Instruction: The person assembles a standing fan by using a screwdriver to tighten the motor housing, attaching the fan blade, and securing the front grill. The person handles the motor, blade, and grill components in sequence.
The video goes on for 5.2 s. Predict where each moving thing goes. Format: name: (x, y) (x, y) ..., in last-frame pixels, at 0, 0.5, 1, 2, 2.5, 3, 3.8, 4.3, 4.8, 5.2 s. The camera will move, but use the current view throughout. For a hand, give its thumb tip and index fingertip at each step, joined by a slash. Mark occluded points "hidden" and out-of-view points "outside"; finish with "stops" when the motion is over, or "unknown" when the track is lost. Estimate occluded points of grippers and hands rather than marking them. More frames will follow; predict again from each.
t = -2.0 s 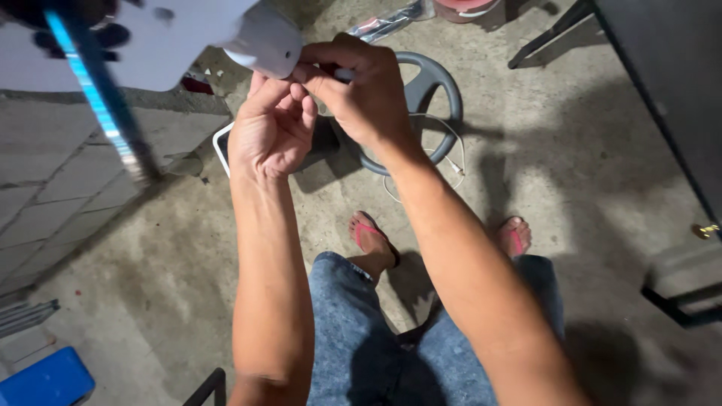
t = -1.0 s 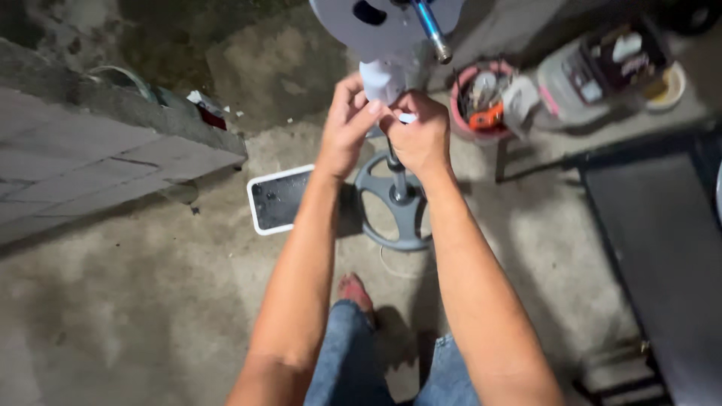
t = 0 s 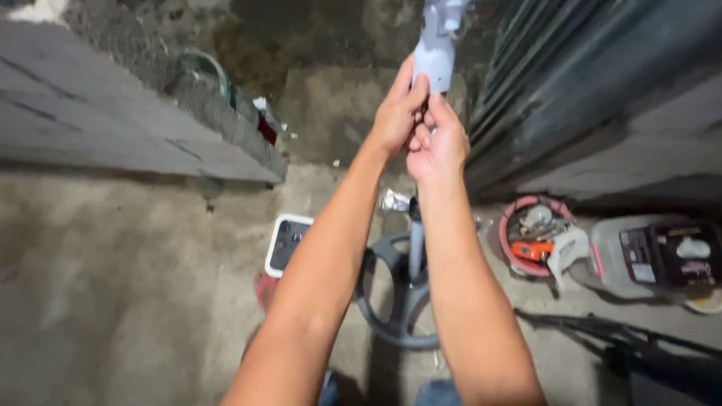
small white plastic screw knob: hidden hidden (433, 120) (431, 120) hidden hidden (426, 128) (436, 115) (440, 112) (450, 116)
left hand: (425, 78)/(425, 51) (426, 99)/(403, 51) (420, 93)/(399, 51) (416, 90)/(392, 54) (410, 89)/(383, 57) (404, 89)/(377, 60) (412, 99)/(382, 67) (405, 103)/(376, 75) (406, 97)/(380, 69) (416, 100)/(397, 69)
right hand: (433, 96)/(425, 100) (429, 89)/(425, 90) (429, 89)/(426, 92) (427, 93)/(422, 90) (421, 91)/(418, 89) (415, 91)/(413, 91) (422, 98)/(417, 99) (415, 102)/(415, 102) (415, 96)/(413, 96) (429, 100)/(427, 107)

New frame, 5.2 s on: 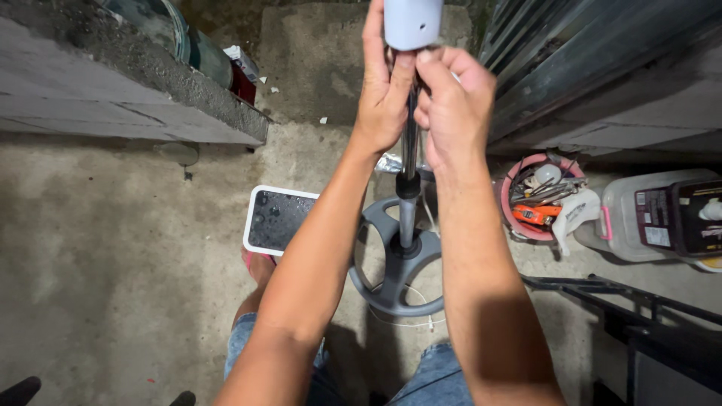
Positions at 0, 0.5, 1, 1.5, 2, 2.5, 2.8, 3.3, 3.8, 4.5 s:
small white plastic screw knob: (456, 78) (452, 170) (486, 303) hidden hidden hidden hidden hidden outside outside
left hand: (409, 55)/(382, 8) (446, 135)/(428, 78) (499, 319)/(506, 251) (455, 342)/(470, 315) outside outside outside outside outside outside
right hand: (427, 54)/(424, 64) (456, 133)/(448, 143) (496, 269)/(483, 273) (499, 361)/(498, 364) outside outside outside outside outside outside

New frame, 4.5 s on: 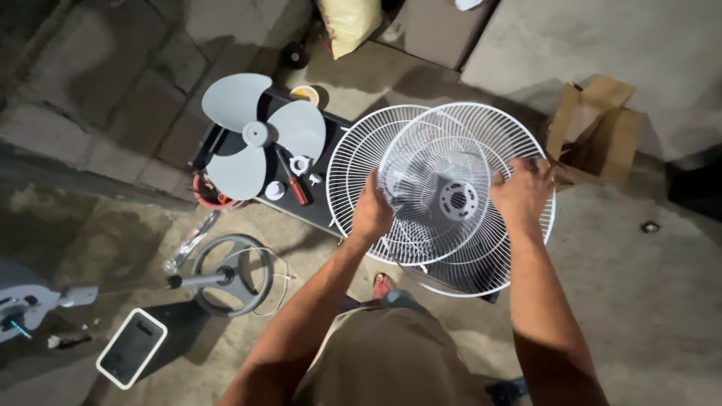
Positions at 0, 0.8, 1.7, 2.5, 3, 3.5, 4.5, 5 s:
white wire rear fan grill with open hub: (464, 200) (462, 174) (208, 176) (17, 320) outside outside outside outside
left hand: (384, 192)/(374, 167) (370, 183)/(363, 159) (101, 259)/(69, 240) outside outside outside outside outside
right hand: (498, 175)/(512, 163) (534, 160)/(552, 153) (296, 121)/(304, 105) (118, 206)/(123, 190) (71, 217)/(70, 219) (68, 237)/(67, 237) (49, 253)/(41, 247) (36, 251)/(32, 247)

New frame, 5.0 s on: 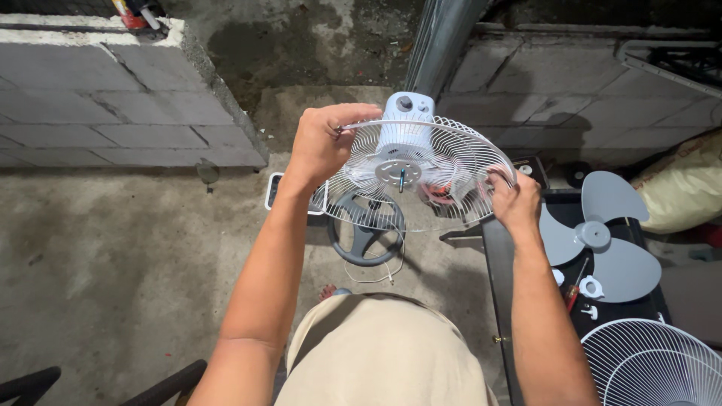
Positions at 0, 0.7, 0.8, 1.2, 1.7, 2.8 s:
white wire rear fan grill with open hub: (402, 174) (406, 163) (407, 162) (408, 160) (410, 161) (433, 152)
left hand: (349, 136)/(375, 112) (355, 124)/(380, 102) (354, 123)/(380, 101) (353, 123)/(382, 99) (360, 117)/(381, 100) (493, 189)/(507, 173)
right hand: (493, 174)/(491, 167) (499, 161)/(499, 154) (500, 161)/(500, 153) (500, 161)/(499, 152) (498, 159)/(499, 153) (508, 190)/(527, 172)

